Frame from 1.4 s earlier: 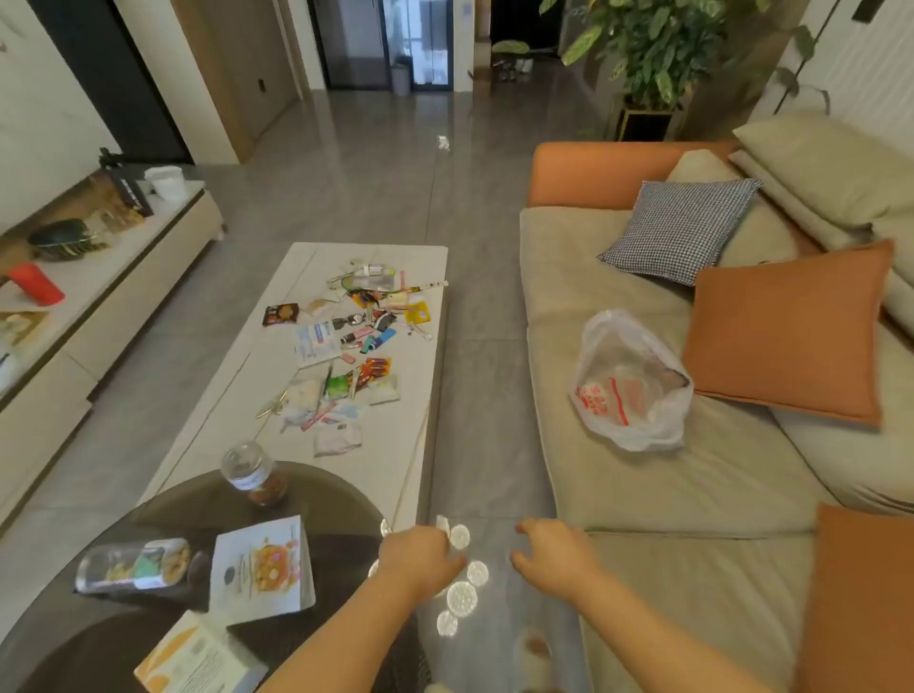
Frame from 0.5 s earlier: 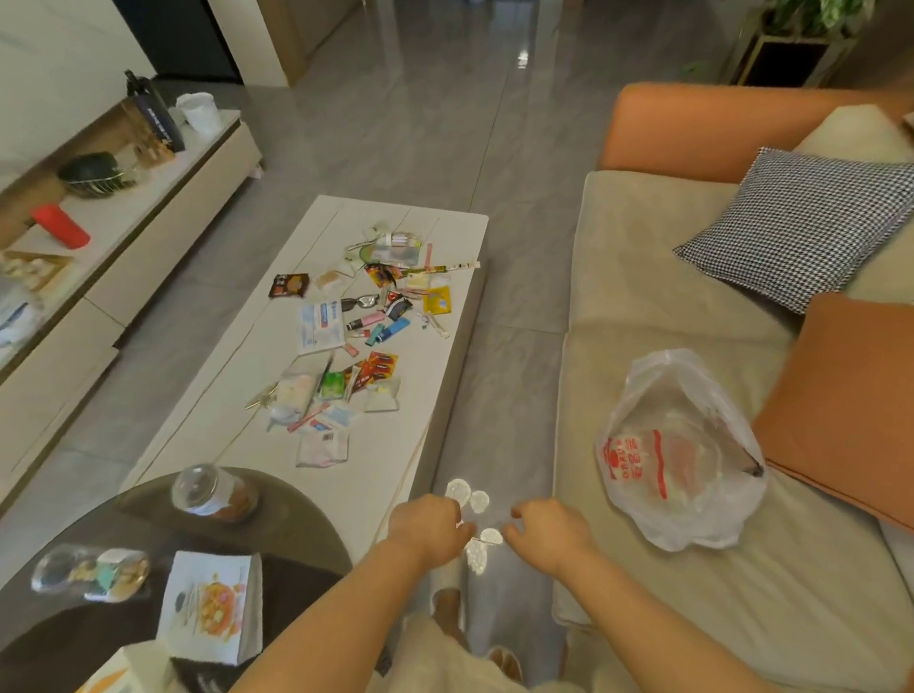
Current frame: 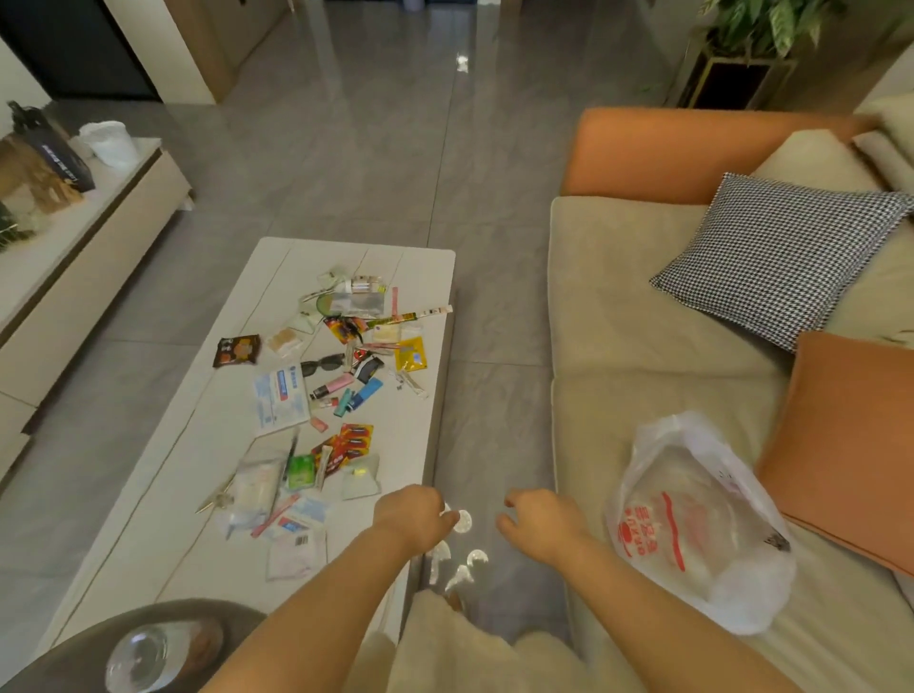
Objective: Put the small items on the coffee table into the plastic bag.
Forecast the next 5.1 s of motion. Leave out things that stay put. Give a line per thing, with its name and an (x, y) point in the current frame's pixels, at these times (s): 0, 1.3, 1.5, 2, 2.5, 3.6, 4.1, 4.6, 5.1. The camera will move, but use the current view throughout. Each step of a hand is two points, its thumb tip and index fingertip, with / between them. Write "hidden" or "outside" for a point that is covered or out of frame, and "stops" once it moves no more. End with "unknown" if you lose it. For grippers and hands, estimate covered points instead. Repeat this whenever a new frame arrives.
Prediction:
left hand: (457, 505)/(438, 510) (476, 277)/(461, 293) (469, 241)/(456, 256) (450, 201)/(441, 221) (434, 177)/(430, 200) (388, 172)/(396, 191) (396, 230)/(403, 244) (389, 283)/(397, 280) (388, 300)/(392, 290)
right hand: (503, 509)/(512, 503) (506, 264)/(514, 275) (497, 227)/(506, 237) (476, 189)/(484, 196) (443, 162)/(444, 170) (381, 161)/(375, 172) (386, 215)/(380, 225) (367, 265)/(361, 268) (363, 280)/(355, 276)

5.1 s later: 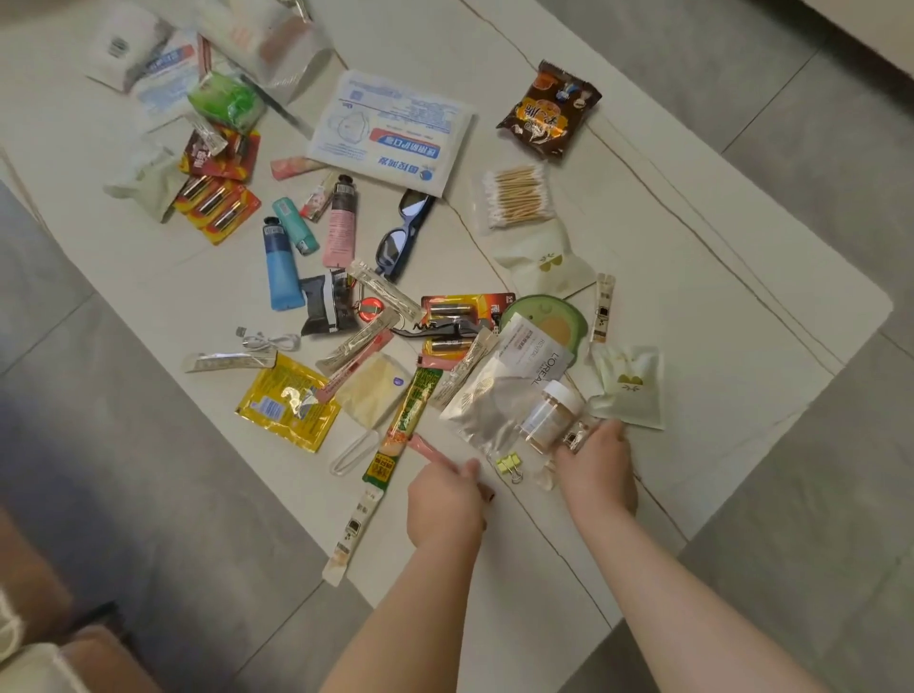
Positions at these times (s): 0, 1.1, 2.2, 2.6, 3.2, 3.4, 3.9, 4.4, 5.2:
pink stick sachet: (446, 463) (379, 491) (355, 366) (363, 335) (310, 360) (216, 410) outside outside outside
beige printed stick sachet: (574, 439) (408, 429) (439, 411) (450, 395) (414, 379) (339, 389) outside outside outside
green and yellow stick packet: (403, 427) (401, 429) (434, 423) (438, 383) (402, 396) (329, 417) outside outside outside
beige printed stick sachet: (353, 533) hidden hidden hidden (312, 362) (187, 397) outside outside outside
silver stick sachet: (357, 340) (357, 340) (357, 340) (376, 330) (309, 311) (173, 371) hidden hidden hidden
left hand: (465, 461)/(476, 487) (346, 521)/(337, 519) (328, 391)/(327, 388) (333, 350)/(331, 348) (300, 394)/(304, 392) (177, 487)/(159, 470) outside outside outside
right hand: (565, 445)/(595, 436) (378, 438)/(405, 441) (413, 429)/(413, 434) (422, 405)/(419, 400) (371, 422)/(361, 405) (273, 475)/(249, 452) outside outside outside

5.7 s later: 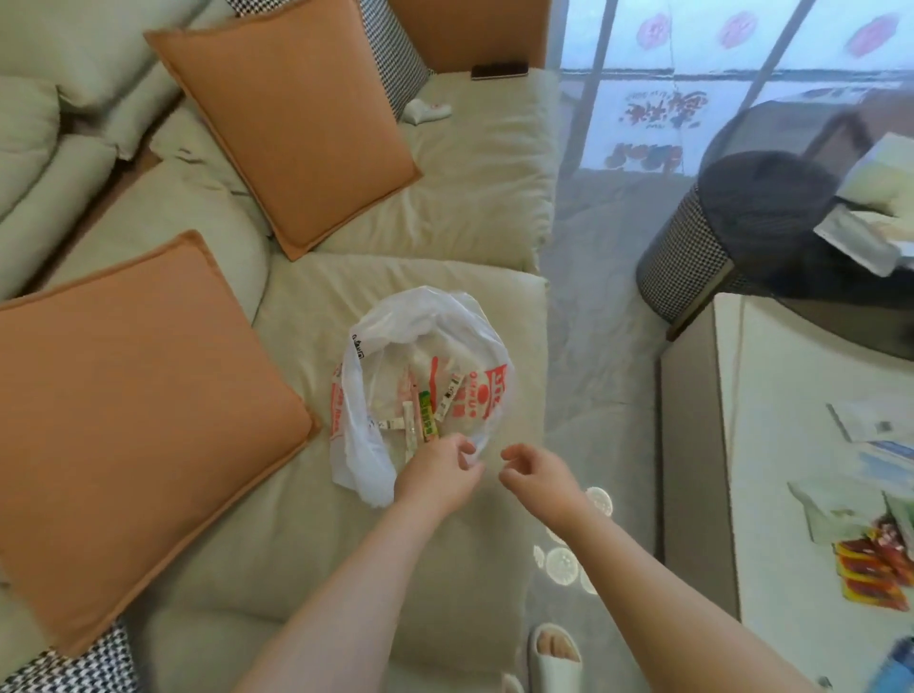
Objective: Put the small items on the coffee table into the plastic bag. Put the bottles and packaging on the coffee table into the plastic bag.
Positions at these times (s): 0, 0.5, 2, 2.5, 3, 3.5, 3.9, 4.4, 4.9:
small toothpick jar with white lid: hidden hidden outside outside outside outside outside outside (623, 506)
silver stick sachet: hidden hidden outside outside outside outside outside (877, 686) (513, 439)
pink stick sachet: outside outside outside outside outside outside outside (911, 688) (528, 434)
left hand: (481, 456)/(475, 442) (617, 667)/(603, 643) outside outside outside outside outside outside (525, 441)/(514, 438)
right hand: (507, 470)/(501, 453) outside outside outside outside outside outside outside (598, 503)/(607, 492)

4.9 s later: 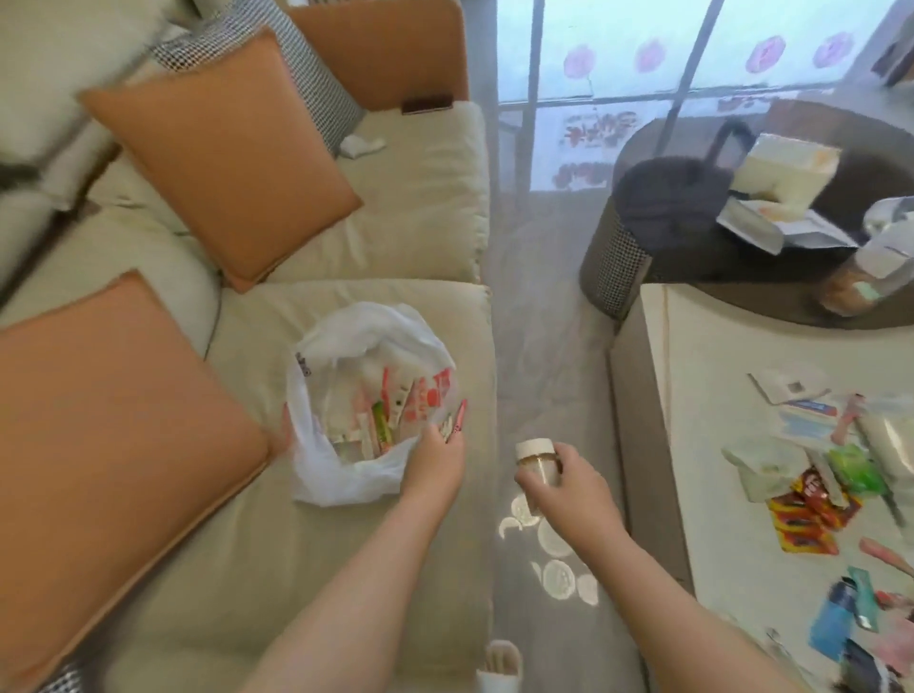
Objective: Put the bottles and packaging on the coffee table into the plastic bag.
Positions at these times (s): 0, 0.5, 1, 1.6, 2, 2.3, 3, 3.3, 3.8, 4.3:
small toothpick jar with white lid: (538, 469) (392, 410) (338, 392) stops
pink stick sachet: (458, 420) (401, 426) (347, 432) hidden hidden hidden hidden hidden hidden hidden
left hand: (455, 426)/(449, 427) (345, 409)/(337, 394) (443, 422)/(447, 401) (764, 681)/(741, 664) outside outside outside outside outside outside
right hand: (518, 471)/(530, 461) (370, 400)/(392, 383) (503, 466)/(505, 454) outside outside outside outside outside outside outside

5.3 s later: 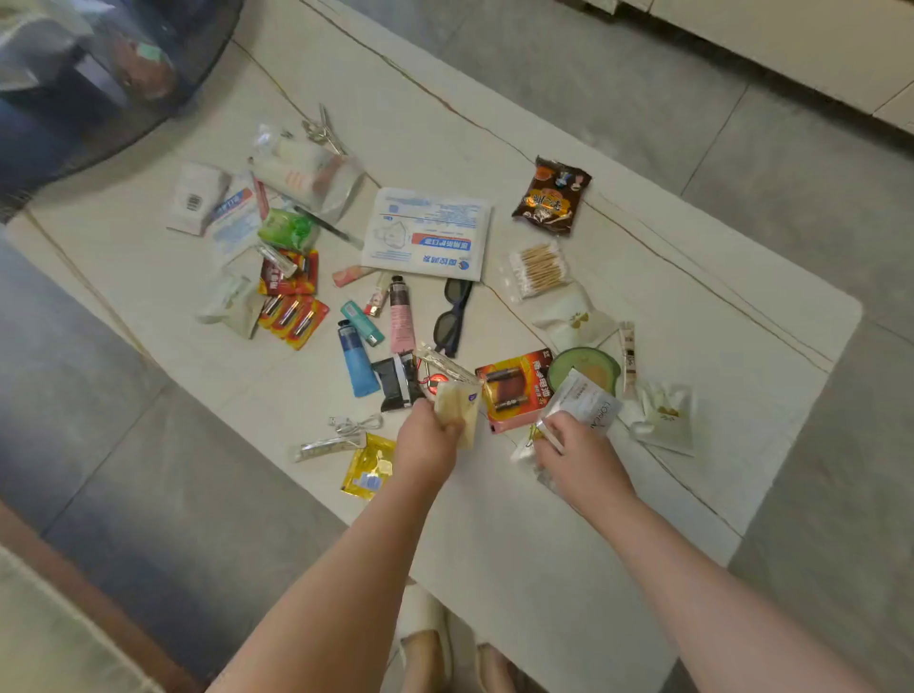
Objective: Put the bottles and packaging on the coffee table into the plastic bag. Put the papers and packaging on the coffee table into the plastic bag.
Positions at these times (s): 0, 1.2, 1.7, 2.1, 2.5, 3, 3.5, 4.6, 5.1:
pale yellow tissue pack: (457, 409) outside outside outside stops
small clear plastic case: (550, 436) outside outside hidden hidden hidden hidden hidden hidden
silver L'Oreal pouch: (574, 416) (574, 416) (574, 416) (574, 416) (574, 416) (574, 416) (574, 416) (576, 432) (485, 418)
pale green pouch with gold logo: (663, 416) (663, 416) (663, 416) (663, 416) (663, 416) (663, 416) (663, 416) (652, 432) (590, 417)
left hand: (455, 416)/(440, 411) outside outside outside outside (294, 623)/(306, 596) (555, 510)/(537, 488) (564, 428)/(553, 413) (480, 400)/(468, 409)
right hand: (539, 437)/(538, 438) outside outside outside outside (395, 582)/(402, 549) (632, 519)/(634, 495) (643, 424)/(705, 400) (590, 414)/(607, 400)

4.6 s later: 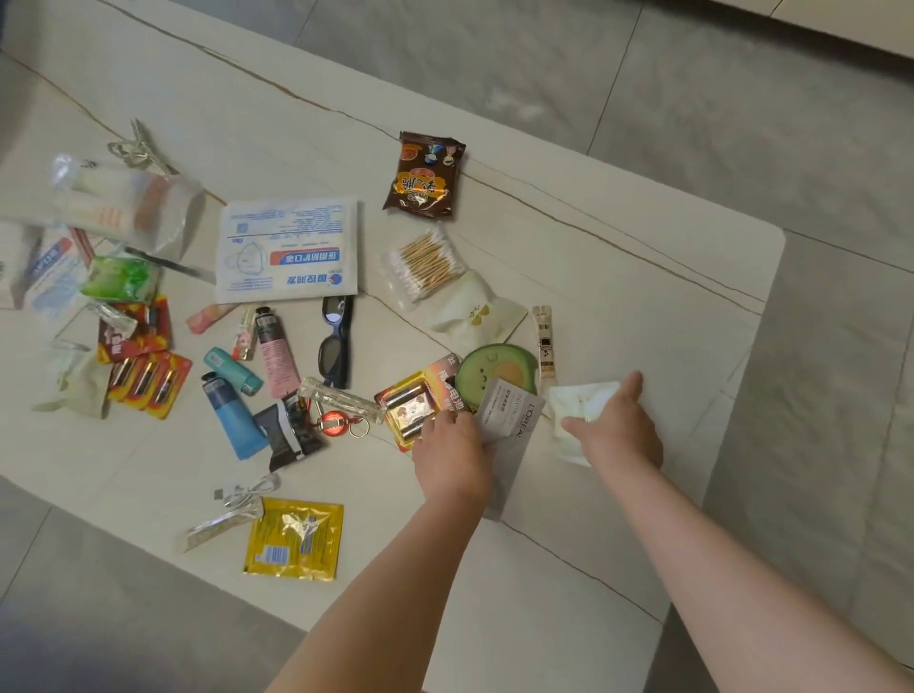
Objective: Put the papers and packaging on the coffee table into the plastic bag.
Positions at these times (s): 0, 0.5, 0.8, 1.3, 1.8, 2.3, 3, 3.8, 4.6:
silver L'Oreal pouch: (503, 440) (367, 469) (162, 574) outside outside outside outside hidden hidden
pale green pouch with gold logo: (586, 420) (490, 439) (325, 512) outside outside outside outside hidden hidden
left hand: (482, 443)/(470, 427) (331, 465)/(326, 474) (15, 610)/(29, 660) outside outside outside outside (336, 549)/(341, 529) (479, 367)/(470, 345)
right hand: (569, 418)/(632, 376) (470, 451)/(493, 424) (255, 532)/(279, 502) outside outside outside outside (436, 506)/(451, 488) (531, 362)/(552, 344)

